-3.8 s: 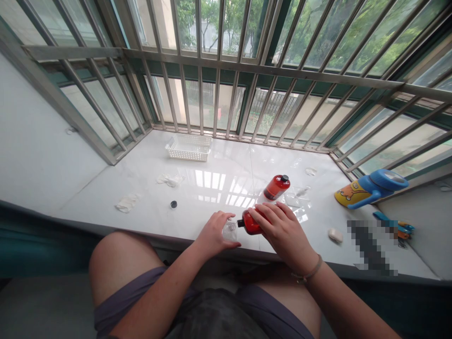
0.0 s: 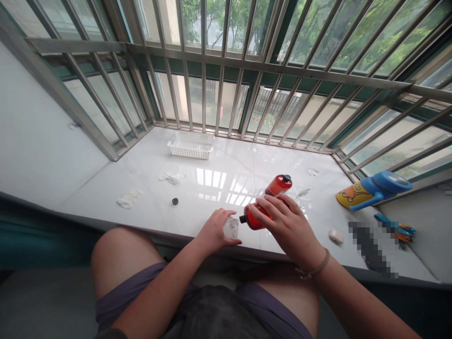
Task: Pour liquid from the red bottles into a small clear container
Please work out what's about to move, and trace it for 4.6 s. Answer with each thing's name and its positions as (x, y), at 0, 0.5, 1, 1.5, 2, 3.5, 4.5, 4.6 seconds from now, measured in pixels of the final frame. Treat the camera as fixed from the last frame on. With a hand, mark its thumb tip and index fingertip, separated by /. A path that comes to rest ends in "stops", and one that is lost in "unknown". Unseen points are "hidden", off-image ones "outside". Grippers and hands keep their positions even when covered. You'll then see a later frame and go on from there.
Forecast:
small clear square container: (232, 228) (231, 227) (231, 227) (231, 228) (230, 228) (228, 225) (224, 217) (224, 217)
left hand: (238, 244)/(237, 214) (238, 244)/(236, 214) (238, 244)/(236, 214) (238, 244)/(237, 213) (238, 244)/(237, 214) (237, 243)/(232, 212) (179, 203)/(177, 200) (180, 203)/(178, 200)
right hand: (268, 215)/(250, 207) (266, 214)/(249, 208) (261, 214)/(247, 209) (260, 213)/(244, 209) (258, 212)/(242, 208) (256, 228)/(264, 210) (246, 223)/(261, 208) (246, 223)/(261, 208)

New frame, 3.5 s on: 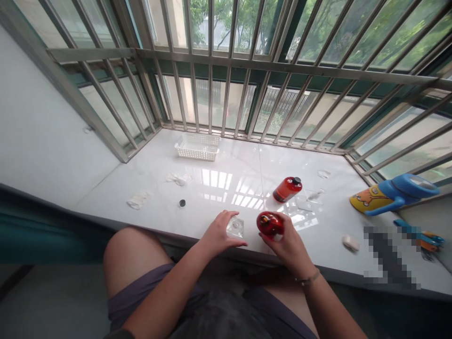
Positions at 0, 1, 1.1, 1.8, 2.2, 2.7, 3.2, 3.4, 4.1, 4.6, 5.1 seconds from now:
small black bottle cap: (182, 203) (184, 203) (186, 204) (271, 211) (288, 214) (293, 215) (296, 218) (294, 217) (277, 215) stops
left hand: (246, 247)/(240, 215) (186, 205)/(184, 202) (187, 204)/(185, 201) (259, 218)/(263, 206) (274, 219)/(277, 213) (274, 218)/(285, 210) (273, 219)/(290, 215) (273, 221)/(287, 213) (266, 211)/(266, 197) (255, 198)/(252, 186) (261, 206)/(256, 188)
right hand: (264, 232)/(273, 214) (254, 226)/(270, 212) stops

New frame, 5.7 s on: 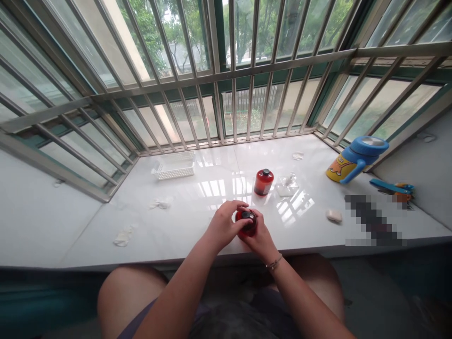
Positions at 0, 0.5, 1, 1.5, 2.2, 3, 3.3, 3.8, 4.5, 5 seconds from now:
white pump top: (163, 204) (163, 204) (179, 207) (197, 211) (212, 226) stops
left hand: (247, 220)/(248, 208) (230, 216)/(235, 199) (164, 209)/(170, 201) (197, 213)/(192, 204) (220, 232)/(216, 219) (222, 232)/(217, 219) (222, 232)/(219, 219) (222, 232)/(216, 218) (222, 232)/(217, 221) (222, 232)/(220, 220)

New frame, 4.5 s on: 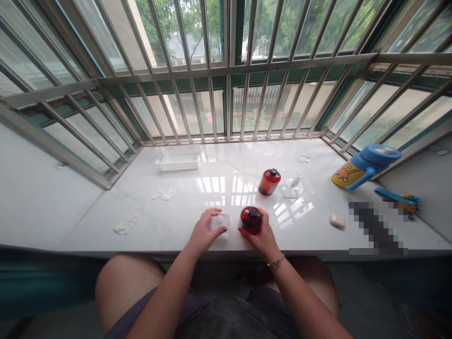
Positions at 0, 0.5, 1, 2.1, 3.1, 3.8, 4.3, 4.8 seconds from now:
red bottle: (251, 219) (251, 219) (251, 220) (251, 220) (278, 214) (301, 184) (258, 174) (266, 180)
red bottle: (269, 182) (269, 182) (269, 182) (269, 182) (269, 182) (269, 182) (243, 182) (228, 186)
small clear square container: (220, 226) (221, 226) (221, 226) (220, 226) (244, 221) (281, 223) (275, 224) (264, 215)
small black bottle cap: (253, 213) (253, 214) (253, 213) (253, 213) (282, 207) (307, 174) (259, 166) (270, 173)
white pump top: (218, 221) (219, 221) (218, 221) (218, 221) (244, 214) (284, 216) (276, 217) (265, 208)
left hand: (225, 227)/(221, 217) (226, 228)/(224, 216) (225, 228)/(221, 214) (225, 226)/(223, 217) (248, 216)/(248, 210) (289, 222)/(287, 214) (280, 224)/(279, 216) (268, 213)/(267, 206)
right hand: (241, 228)/(254, 210) (241, 228)/(254, 210) (241, 228)/(254, 210) (241, 229)/(254, 209) (267, 217)/(281, 205) (292, 184)/(311, 179) (252, 181)/(259, 168) (264, 187)/(268, 172)

